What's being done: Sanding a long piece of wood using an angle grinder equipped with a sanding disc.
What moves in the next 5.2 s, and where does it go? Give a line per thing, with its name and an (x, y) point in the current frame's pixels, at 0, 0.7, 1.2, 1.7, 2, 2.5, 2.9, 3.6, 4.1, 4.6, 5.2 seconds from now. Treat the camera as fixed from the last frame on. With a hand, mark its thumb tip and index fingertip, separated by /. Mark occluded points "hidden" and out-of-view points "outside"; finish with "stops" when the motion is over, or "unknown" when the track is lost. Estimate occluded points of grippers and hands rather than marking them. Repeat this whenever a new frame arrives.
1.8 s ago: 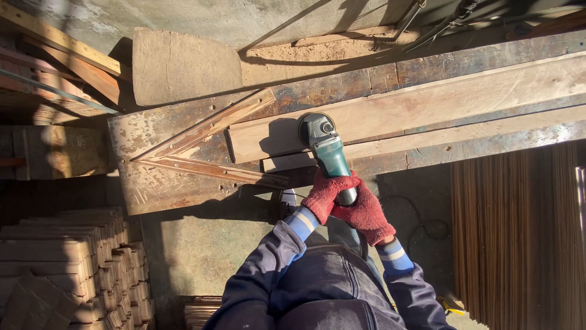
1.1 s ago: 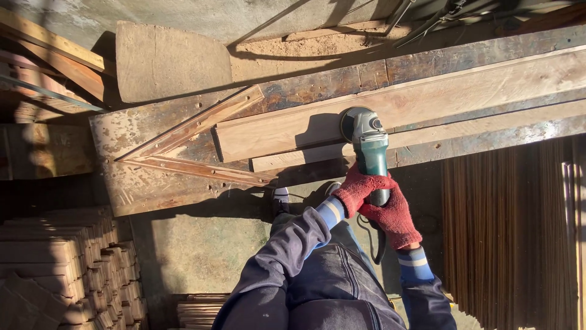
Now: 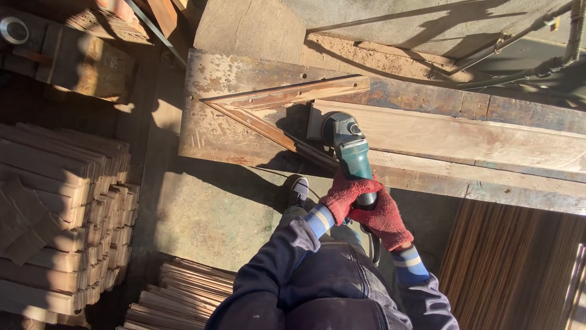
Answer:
left hand: (377, 182)/(361, 170) (383, 177)/(369, 167) (393, 182)/(377, 170) (376, 177)/(362, 166) (428, 186)/(411, 172) (413, 187)/(397, 174) (396, 178)/(375, 169) (409, 180)/(390, 170) (359, 154)/(343, 147) (422, 160)/(405, 151) (517, 179)/(493, 163)
right hand: (343, 215)/(360, 187) (346, 213)/(363, 182) (353, 214)/(372, 186) (345, 206)/(362, 172) (386, 209)/(405, 186) (373, 211)/(392, 186) (360, 207)/(377, 180) (372, 206)/(390, 180) (334, 193)/(349, 158) (386, 191)/(404, 160) (468, 196)/(483, 185)

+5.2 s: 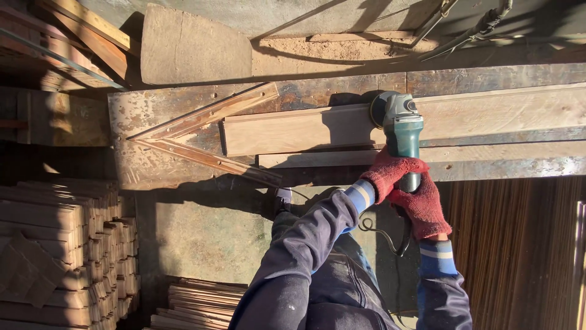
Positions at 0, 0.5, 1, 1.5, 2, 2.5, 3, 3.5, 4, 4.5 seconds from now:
left hand: (427, 165)/(411, 150) (393, 171)/(379, 155) (321, 181)/(315, 167) (278, 177)/(274, 169) (286, 176)/(282, 166) (283, 182)/(278, 175) (281, 180)/(278, 171) (296, 181)/(292, 168) (275, 180)/(271, 171) (293, 180)/(289, 168)
right hand: (385, 191)/(402, 175) (358, 197)/(374, 181) (294, 213)/(311, 184) (253, 217)/(269, 176) (261, 214)/(277, 178) (254, 226)/(269, 187) (256, 221)/(272, 182) (271, 214)/(289, 188) (247, 219)/(267, 181) (263, 212)/(284, 184)

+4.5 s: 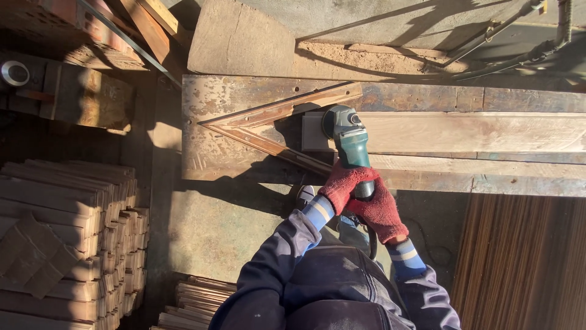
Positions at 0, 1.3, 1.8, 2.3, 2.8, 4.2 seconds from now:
left hand: (374, 171)/(362, 161) (375, 168)/(356, 162) (416, 167)/(397, 158) (514, 180)/(490, 164) (456, 196)/(435, 180) (408, 182)/(385, 173)
right hand: (343, 201)/(361, 175) (349, 208)/(364, 176) (386, 198)/(400, 177) (464, 198)/(477, 190) (413, 216)/(430, 197) (378, 215)/(391, 187)

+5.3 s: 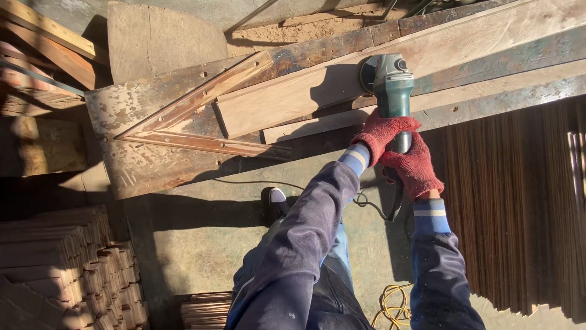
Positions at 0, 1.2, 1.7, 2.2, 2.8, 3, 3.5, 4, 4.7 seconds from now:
left hand: (418, 125)/(398, 113) (355, 142)/(338, 137) (438, 122)/(417, 112) (384, 140)/(366, 131) (303, 156)/(291, 154) (299, 150)/(288, 151) (387, 117)/(369, 113) (447, 103)/(424, 95) (370, 133)/(355, 125)
right hand: (380, 158)/(393, 143) (336, 188)/(345, 157) (403, 160)/(412, 144) (360, 179)/(371, 156) (283, 200)/(291, 163) (283, 199)/(290, 160) (360, 159)/(370, 128) (409, 140)/(421, 123) (346, 175)/(357, 151)

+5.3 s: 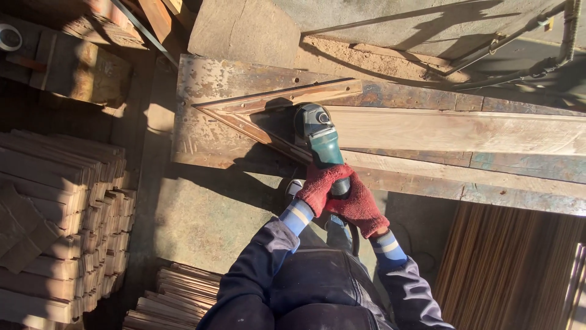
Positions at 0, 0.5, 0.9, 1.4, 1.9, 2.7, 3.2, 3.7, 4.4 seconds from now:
left hand: (350, 166)/(335, 159) (408, 178)/(390, 168) (422, 187)/(399, 175) (345, 172)/(330, 167) (429, 175)/(407, 165) (485, 124)/(483, 115) (461, 125)/(462, 107) (273, 138)/(273, 136) (468, 176)/(449, 151)
right hand: (322, 203)/(339, 165) (373, 208)/(392, 179) (380, 216)/(400, 186) (327, 212)/(342, 179) (414, 208)/(427, 184) outside outside outside/(575, 233) (560, 241)/(563, 219)

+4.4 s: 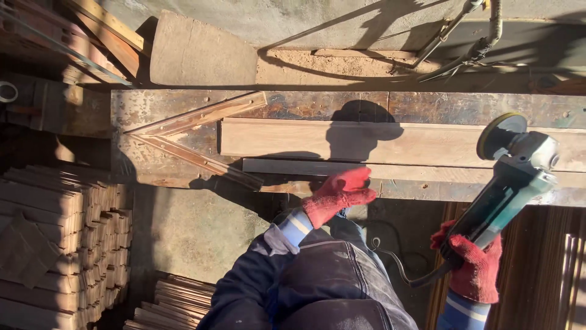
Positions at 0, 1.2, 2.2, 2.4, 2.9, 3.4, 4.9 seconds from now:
left hand: (358, 187)/(351, 162) (479, 202)/(455, 186) (392, 179)/(372, 175) (416, 179)/(394, 173) (389, 183)/(370, 178) (298, 180)/(288, 176) (379, 183)/(358, 175)
right hand: (456, 241)/(467, 217) (419, 222)/(443, 205) (361, 219)/(376, 189) (378, 218)/(396, 190) (356, 222)/(372, 194) (277, 225)/(290, 194) (344, 223)/(362, 195)

